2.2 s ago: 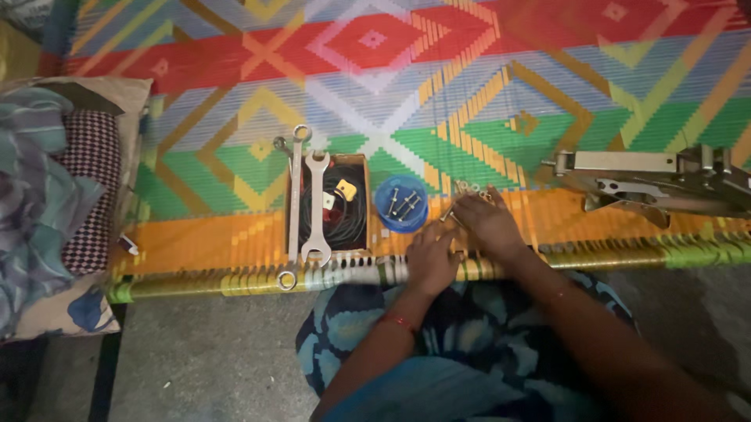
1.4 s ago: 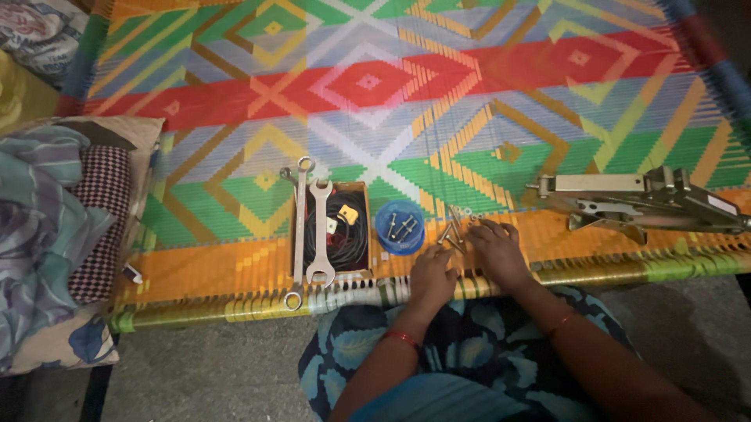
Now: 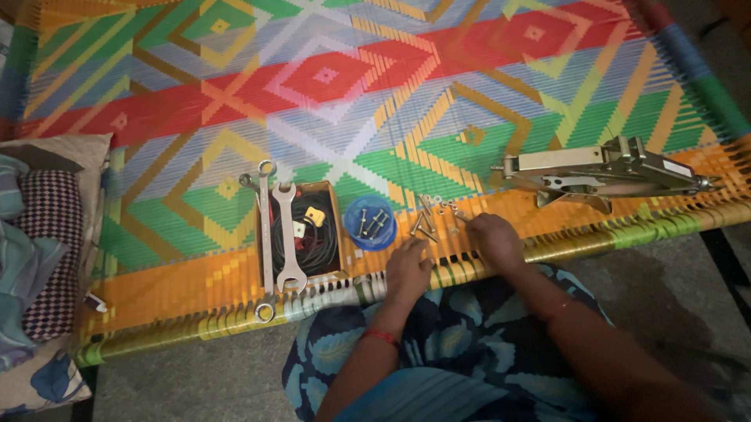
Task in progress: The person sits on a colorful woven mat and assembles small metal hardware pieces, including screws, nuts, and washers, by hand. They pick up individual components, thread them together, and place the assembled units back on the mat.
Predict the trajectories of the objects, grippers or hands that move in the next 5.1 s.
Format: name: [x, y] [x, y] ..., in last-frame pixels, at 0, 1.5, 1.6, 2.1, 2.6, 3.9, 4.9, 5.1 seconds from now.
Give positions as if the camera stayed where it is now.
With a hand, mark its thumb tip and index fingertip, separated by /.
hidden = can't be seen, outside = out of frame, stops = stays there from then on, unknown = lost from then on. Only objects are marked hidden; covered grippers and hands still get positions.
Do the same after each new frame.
left hand: [431, 260]/[426, 241] [430, 264]/[432, 237] [431, 264]/[432, 238] [429, 264]/[433, 241] [429, 263]/[432, 239] [410, 253]/[415, 247] [414, 252]/[416, 250] [419, 253]/[423, 248]
right hand: [472, 233]/[470, 232] [478, 221]/[467, 210] [479, 219]/[473, 212] [481, 214]/[482, 212] [475, 224]/[465, 218] [470, 218]/[465, 216] [513, 201]/[515, 200] [508, 206]/[510, 208]

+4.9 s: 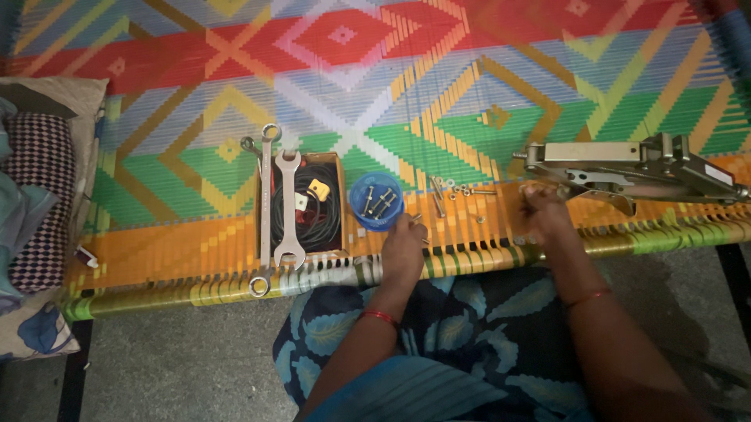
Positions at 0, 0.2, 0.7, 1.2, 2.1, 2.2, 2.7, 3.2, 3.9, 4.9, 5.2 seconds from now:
long silver bolt: [417, 218] [424, 222] [440, 232] [447, 233] [436, 221] [426, 220] [424, 221] [433, 225] stops
long silver bolt: [438, 205] [438, 205] [438, 205] [438, 205] [438, 205] [438, 205] [438, 205] [438, 205] hidden [438, 214] [434, 222]
long silver bolt: [435, 185] [435, 185] [435, 185] [435, 185] [435, 185] [435, 185] [435, 185] [435, 185] hidden [433, 206] [420, 208]
small metal washer: hidden hidden [480, 218] [454, 228] hidden hidden hidden hidden hidden hidden hidden
left hand: [420, 236]/[423, 235] [425, 237]/[430, 233] [436, 229]/[442, 225] [444, 237]/[447, 230] [435, 220]/[441, 205] [420, 211]/[428, 203] [421, 211]/[427, 206] [434, 227]/[442, 223] [434, 236]/[431, 234] [435, 234]/[428, 231] [429, 232]/[429, 229]
right hand: [529, 189]/[531, 189] [523, 195]/[525, 197] [482, 219]/[477, 215] [462, 230]/[455, 222] [458, 230]/[451, 219] [455, 235]/[452, 221] [438, 250]/[430, 226] [504, 201]/[496, 194] [451, 204]/[444, 180] [451, 210]/[439, 197] [461, 217]/[448, 201]

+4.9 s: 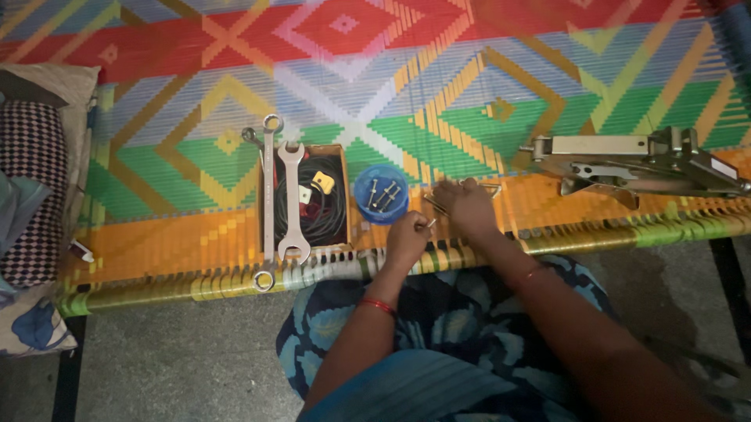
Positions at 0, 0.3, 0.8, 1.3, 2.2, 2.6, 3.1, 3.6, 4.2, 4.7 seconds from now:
small metal washer: hidden hidden hidden hidden hidden hidden hidden hidden [502, 183] [486, 207]
right hand: [449, 204]/[437, 190] [459, 210]/[447, 194] [453, 227]/[439, 210] [440, 206]/[432, 187] [446, 178]/[443, 172] [433, 180]/[434, 175] [434, 196]/[432, 184] [447, 185]/[447, 184] [507, 191]/[502, 179] [485, 213]/[485, 208]

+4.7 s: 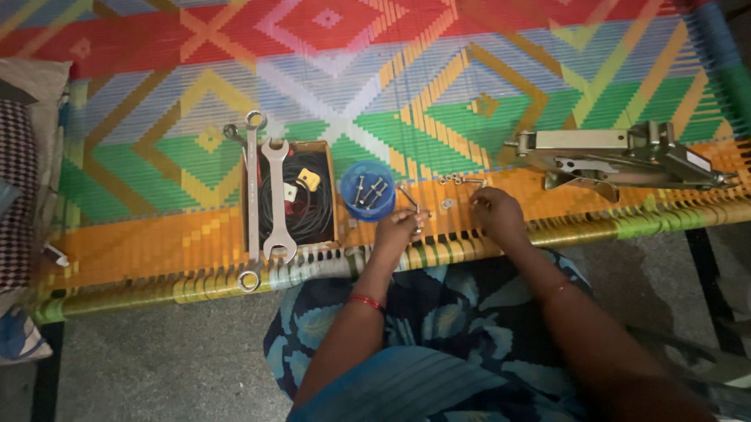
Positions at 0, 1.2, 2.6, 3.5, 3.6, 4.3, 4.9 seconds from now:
small metal washer: [475, 202] [436, 213] hidden hidden hidden hidden hidden
small silver hex nut: hidden [455, 176] [455, 176] [455, 176] [456, 177] [445, 194] [435, 210]
left hand: [420, 215]/[422, 215] [431, 223]/[434, 226] [424, 218]/[424, 216] [423, 222]/[423, 212] [424, 220]/[425, 213] [419, 208]/[429, 212] [432, 217]/[429, 217]
right hand: [474, 207]/[474, 202] [443, 215]/[439, 203] [463, 210]/[453, 195] [461, 209]/[456, 186] [457, 211]/[453, 189] [449, 211]/[442, 200] [442, 215]/[436, 206]

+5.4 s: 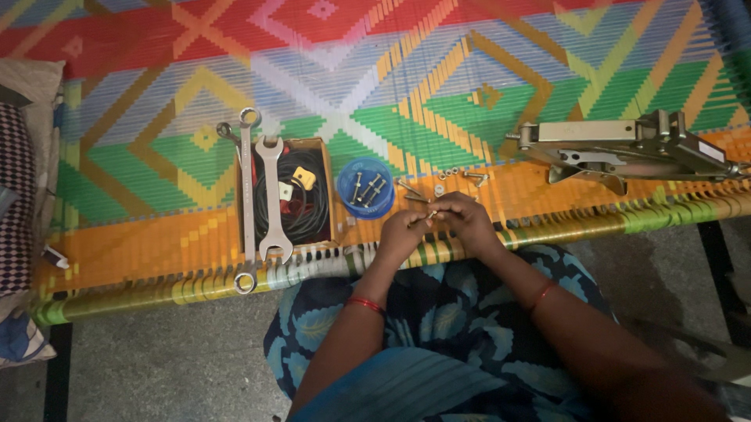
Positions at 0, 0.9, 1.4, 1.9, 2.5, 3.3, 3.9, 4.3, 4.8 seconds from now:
long silver bolt: [431, 215] [429, 219] [428, 218] [428, 218] [426, 222] [416, 220] [424, 216] [423, 224] [422, 225]
small silver hex nut: [434, 212] [434, 216] [432, 216] [432, 216] [426, 212] [419, 207] [428, 211] stops
left hand: [430, 222]/[425, 217] [428, 225]/[423, 223] [425, 222]/[424, 231] [428, 222]/[427, 230] [431, 229]/[427, 226] [415, 211]/[425, 214] [426, 220]/[426, 220] [429, 237]/[418, 228] [433, 239]/[422, 231]
right hand: [440, 216]/[431, 206] [435, 221]/[426, 210] [435, 220]/[426, 209] [435, 219]/[429, 210] [427, 217]/[443, 230] [436, 214]/[433, 205] [434, 214]/[427, 202] [426, 221]/[427, 215] [423, 218]/[434, 222]

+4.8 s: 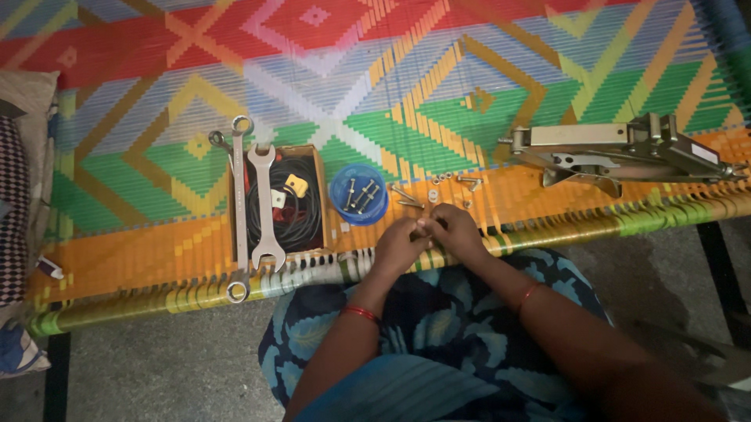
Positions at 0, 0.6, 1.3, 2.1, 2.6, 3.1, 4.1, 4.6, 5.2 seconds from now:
left hand: [432, 244]/[421, 235] [420, 223]/[421, 231] [423, 230]/[415, 225] [424, 237]/[416, 227] [425, 230]/[413, 225] [425, 228]/[411, 225] [415, 228]/[415, 220] [421, 230]/[408, 224] [417, 229]/[411, 226]
right hand: [421, 222]/[433, 225] [432, 215]/[425, 208] [425, 224]/[421, 218] [415, 228]/[430, 223] [425, 223]/[419, 218] [422, 225]/[419, 214] [419, 222]/[423, 216] [422, 225]/[413, 216] [420, 219]/[426, 220]

